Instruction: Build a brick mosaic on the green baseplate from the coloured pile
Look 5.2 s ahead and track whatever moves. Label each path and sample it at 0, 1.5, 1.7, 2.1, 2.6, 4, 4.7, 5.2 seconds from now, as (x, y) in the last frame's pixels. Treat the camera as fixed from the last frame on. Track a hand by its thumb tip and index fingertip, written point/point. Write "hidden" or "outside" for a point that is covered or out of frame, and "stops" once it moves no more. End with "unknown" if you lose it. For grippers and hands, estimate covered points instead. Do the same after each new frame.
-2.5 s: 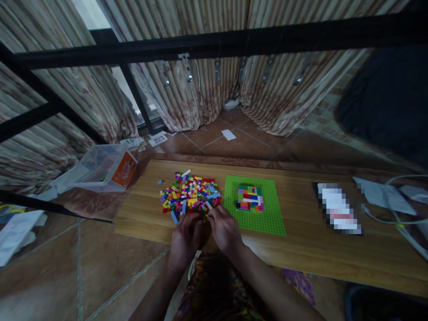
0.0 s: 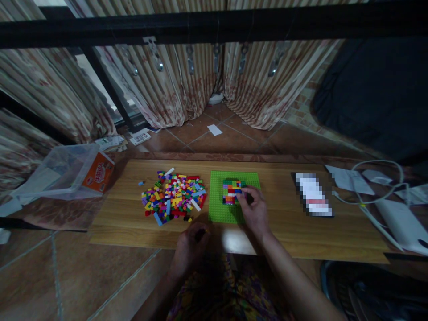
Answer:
left hand: (207, 234)/(209, 232) (226, 204)/(229, 205) (228, 199)/(231, 201) (232, 197)/(232, 198) (228, 200)/(231, 197) (219, 221)/(223, 207) (188, 219)/(191, 217) (205, 211)/(208, 212)
right hand: (240, 195)/(241, 191) (264, 205)/(259, 203) (263, 204)/(258, 204) (263, 204)/(257, 204) (262, 205)/(256, 205) stops

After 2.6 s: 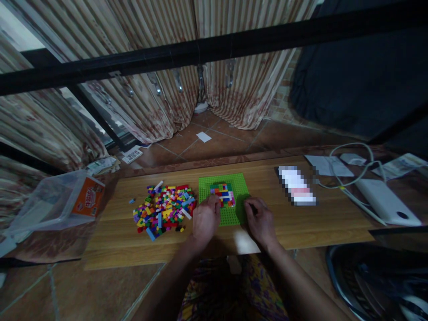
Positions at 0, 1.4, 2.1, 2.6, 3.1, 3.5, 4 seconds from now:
left hand: (216, 204)/(219, 201) (210, 226)/(212, 212) (180, 230)/(183, 227) (195, 219)/(197, 219) (214, 205)/(215, 203) (217, 202)/(216, 201) (215, 203)/(218, 201)

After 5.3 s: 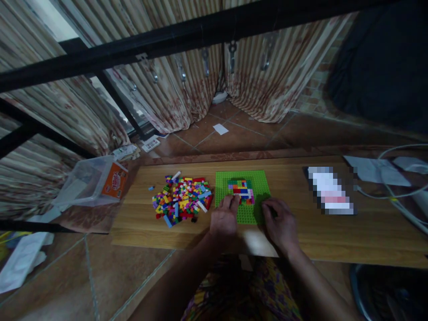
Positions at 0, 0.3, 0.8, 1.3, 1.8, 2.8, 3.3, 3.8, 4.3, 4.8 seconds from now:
left hand: (234, 212)/(239, 196) (228, 214)/(233, 197) (172, 217)/(173, 212) (156, 206)/(157, 199) (169, 193)/(173, 189) (168, 189)/(171, 187) (170, 189)/(170, 189) (172, 192)/(171, 193) (174, 192)/(172, 195) (171, 194)/(173, 190)

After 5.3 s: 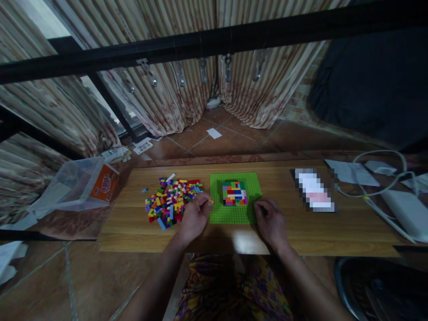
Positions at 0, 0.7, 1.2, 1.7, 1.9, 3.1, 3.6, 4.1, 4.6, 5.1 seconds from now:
yellow brick: (211, 202) (228, 196) stops
small black brick: (189, 222) (189, 222) (189, 222) (189, 222) (189, 222) (188, 224) (188, 222) (212, 207) (222, 201) (221, 201)
left hand: (211, 203)/(212, 203) (224, 199)/(228, 198) (224, 200)/(224, 195) (226, 194)/(224, 192) (227, 195)/(224, 192) (187, 229)/(188, 225) (187, 223)/(191, 222) (209, 210)/(214, 208) (221, 202)/(222, 203) (225, 202)/(224, 203)

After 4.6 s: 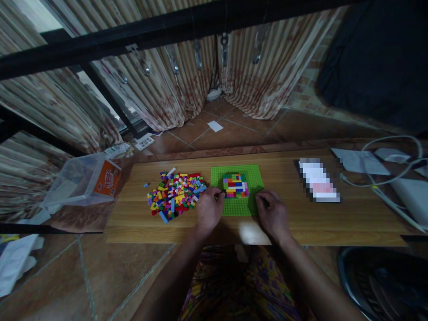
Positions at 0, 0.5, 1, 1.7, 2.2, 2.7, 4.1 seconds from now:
left hand: (222, 195)/(223, 195) (226, 195)/(225, 195) (222, 187)/(223, 197) (224, 189)/(224, 195) (207, 207)/(210, 206) (177, 214)/(178, 211) (197, 201)/(199, 199)

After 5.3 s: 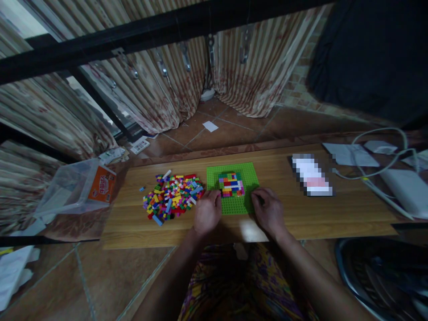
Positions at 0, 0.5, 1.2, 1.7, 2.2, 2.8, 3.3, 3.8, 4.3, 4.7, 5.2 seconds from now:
small red brick: hidden hidden hidden hidden hidden hidden hidden hidden hidden (176, 194) (195, 197)
left hand: (218, 196)/(222, 196) (220, 197)/(222, 190) (218, 193)/(220, 190) (220, 193)/(222, 192) (221, 193)/(224, 194) (216, 189)/(221, 197) (220, 192)/(223, 197) (191, 209)/(194, 204) (181, 202)/(182, 199) (179, 205)/(184, 199) (193, 200)/(196, 203)

